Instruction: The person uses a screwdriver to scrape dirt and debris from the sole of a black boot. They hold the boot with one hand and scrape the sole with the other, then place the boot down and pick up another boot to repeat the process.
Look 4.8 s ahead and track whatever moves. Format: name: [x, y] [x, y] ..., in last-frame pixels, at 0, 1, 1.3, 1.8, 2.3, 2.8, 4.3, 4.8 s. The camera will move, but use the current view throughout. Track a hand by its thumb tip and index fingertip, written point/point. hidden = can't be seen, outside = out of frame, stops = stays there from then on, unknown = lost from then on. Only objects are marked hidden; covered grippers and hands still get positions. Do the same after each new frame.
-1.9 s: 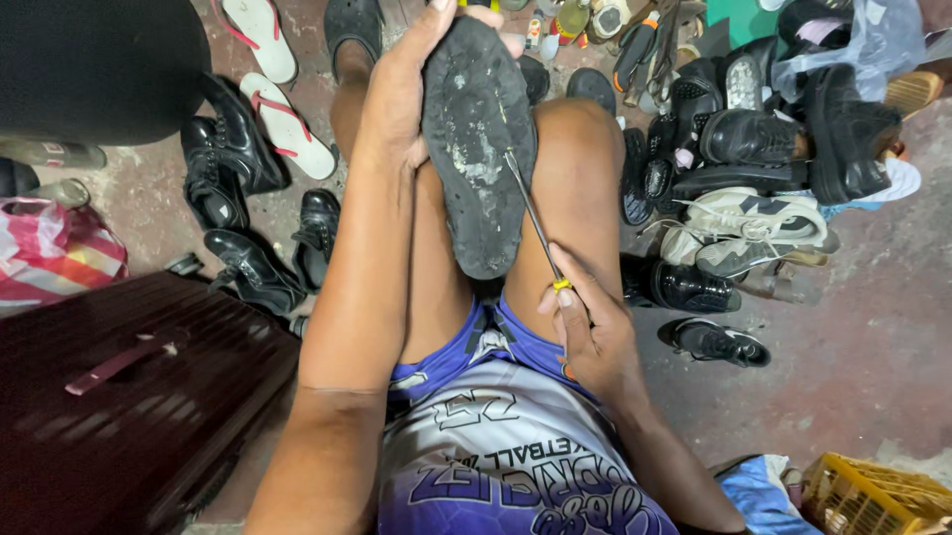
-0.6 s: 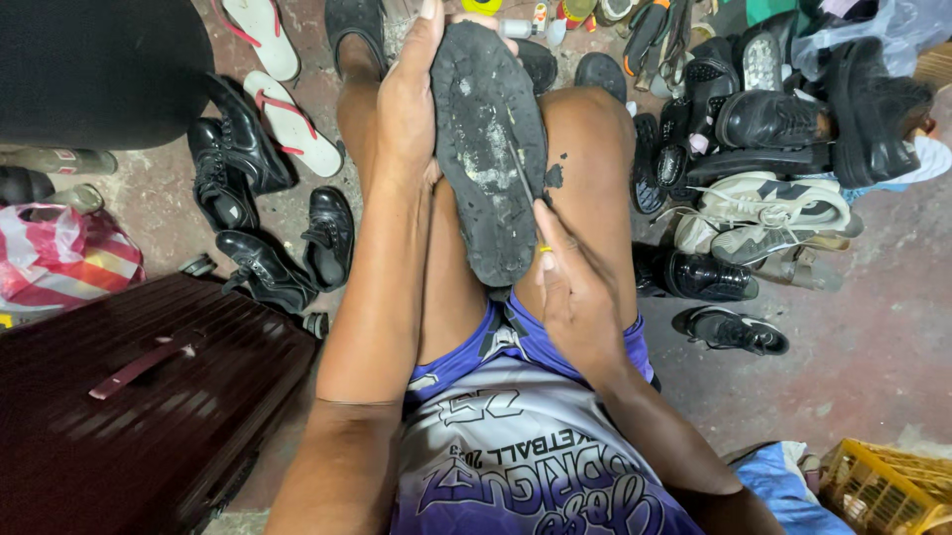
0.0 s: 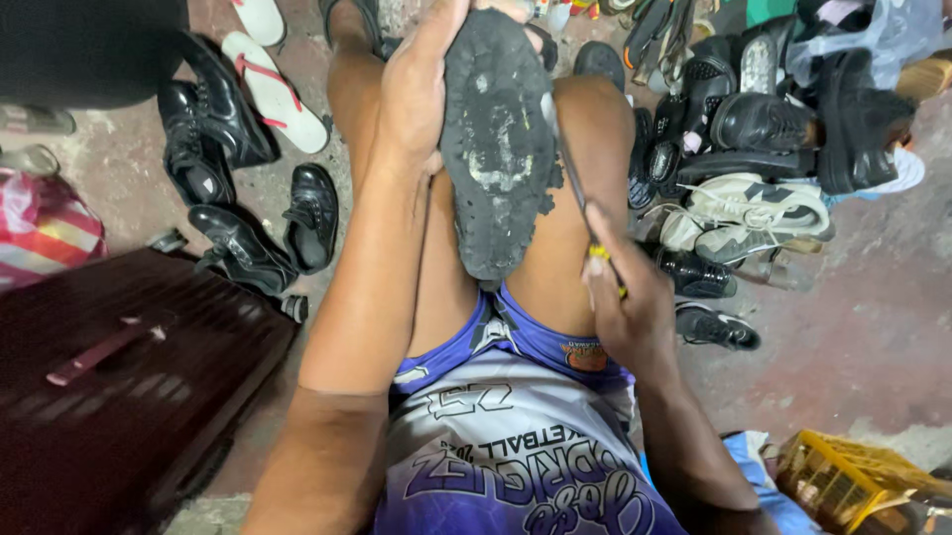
yellow and black screwdriver: [592, 238] [569, 219] [576, 284] [548, 203] [564, 264] [536, 218] [551, 218] [563, 246]
left hand: outside/[508, 18] outside/[519, 34] [448, 6]/[508, 37] outside/[489, 15] outside/[508, 47] [406, 13]/outside unknown
right hand: [599, 259]/[597, 209] [575, 238]/[570, 188] [584, 302]/[581, 257] [555, 212]/[553, 159] [573, 283]/[564, 230] [543, 233]/[527, 179] [559, 241]/[557, 188] [567, 266]/[565, 218]

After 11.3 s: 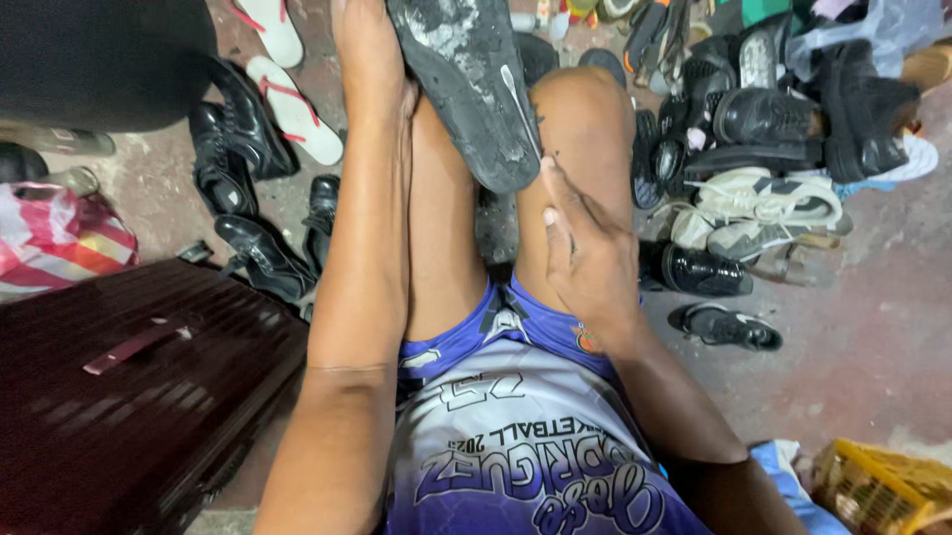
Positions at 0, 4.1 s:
yellow and black screwdriver: [544, 181] [653, 80]
right hand: [556, 217]/[557, 168] [608, 87]/[661, 60]

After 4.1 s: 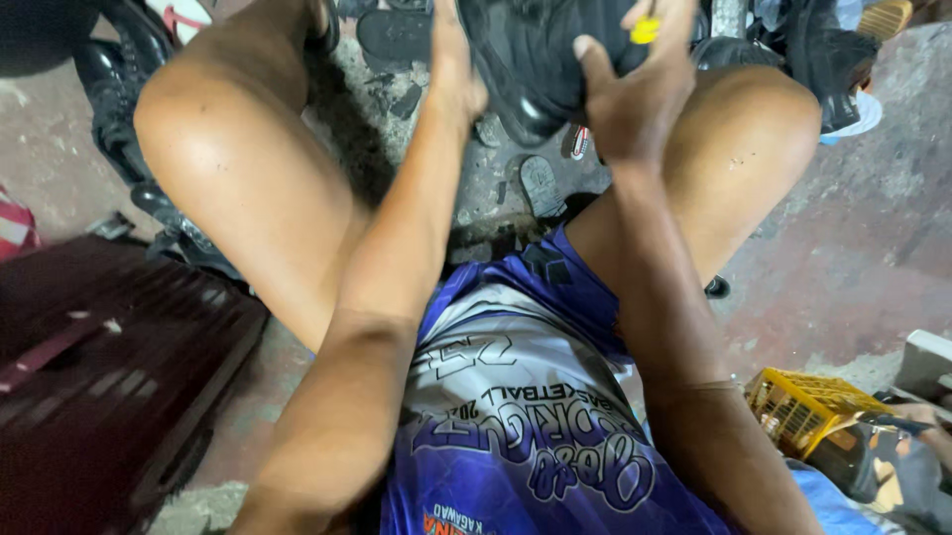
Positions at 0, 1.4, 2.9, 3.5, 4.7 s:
black boot with worn sole: [543, 62] [516, 72] [517, 94] [491, 25] [491, 25]
yellow and black screwdriver: [644, 30] hidden [545, 58] [687, 15] [666, 292]
left hand: outside [470, 75]/[517, 69] outside [189, 174]/[236, 200] [880, 391]/[858, 347]

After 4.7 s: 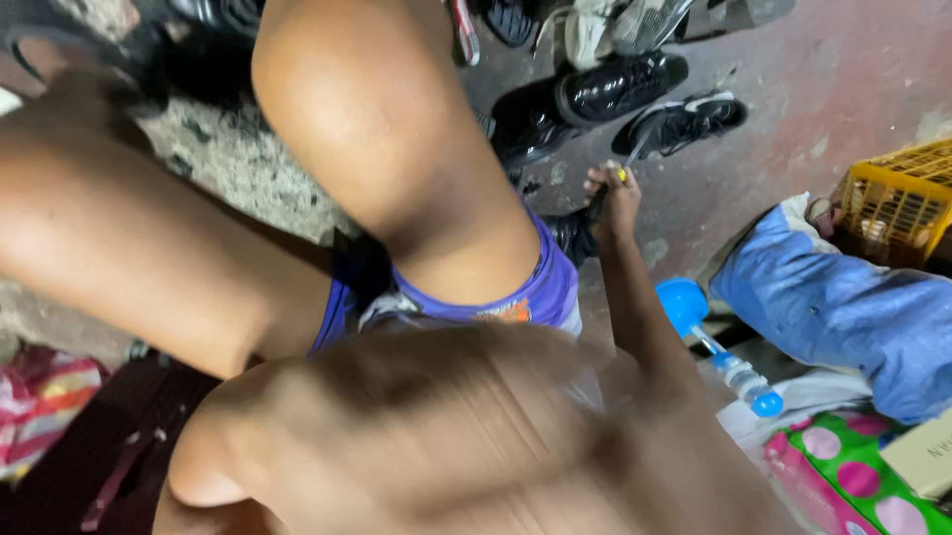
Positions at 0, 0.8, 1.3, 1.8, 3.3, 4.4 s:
black lace-up boot: [568, 235] [575, 239] [585, 251] [779, 97] [196, 19] outside
yellow and black screwdriver: [623, 172] [635, 226] [631, 247] [828, 184] outside outside
left hand: [559, 497]/[536, 422] [419, 59]/[403, 6] outside outside [205, 133]/[227, 33] outside
right hand: [607, 154]/[603, 161] [616, 214]/[617, 224] [604, 234]/[604, 246] [778, 149]/[824, 173] outside outside

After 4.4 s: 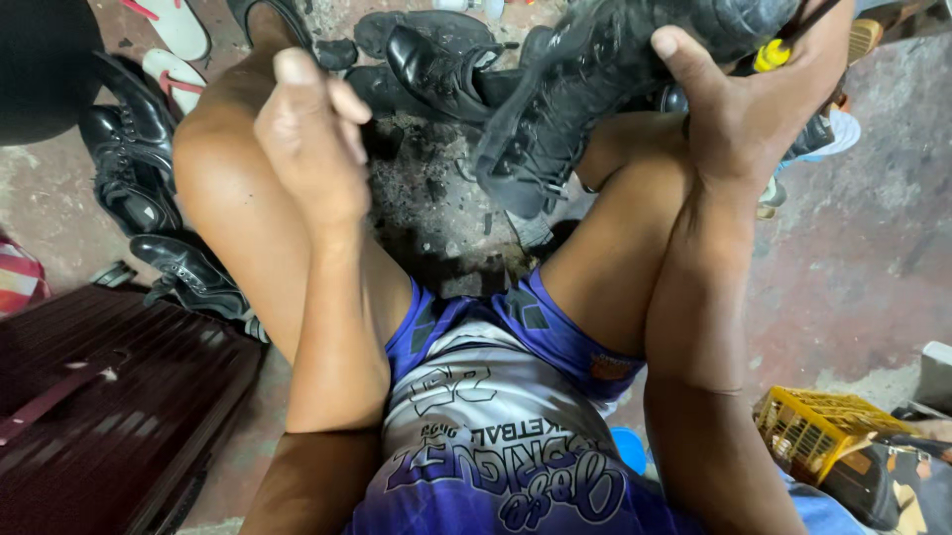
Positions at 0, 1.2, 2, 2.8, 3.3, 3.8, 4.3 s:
black lace-up boot: [595, 82] [483, 211] [403, 201] [393, 211] [375, 157] [353, 212] [341, 176]
yellow and black screwdriver: [772, 55] [558, 122] [663, 123] [618, 91] [653, 122] [591, 131] [495, 212]
left hand: [297, 67]/[350, 102] [509, 168]/[474, 81] [317, 112]/[387, 105] [376, 159]/[346, 80] [442, 112]/[428, 96] [417, 235]/[424, 183] [402, 170]/[396, 116]
right hand: [657, 46]/outside [483, 164]/[519, 94] [681, 44]/[654, 65] [636, 66]/[617, 63] [667, 107]/[675, 56] [586, 135]/[582, 102] [496, 223]/[487, 206]

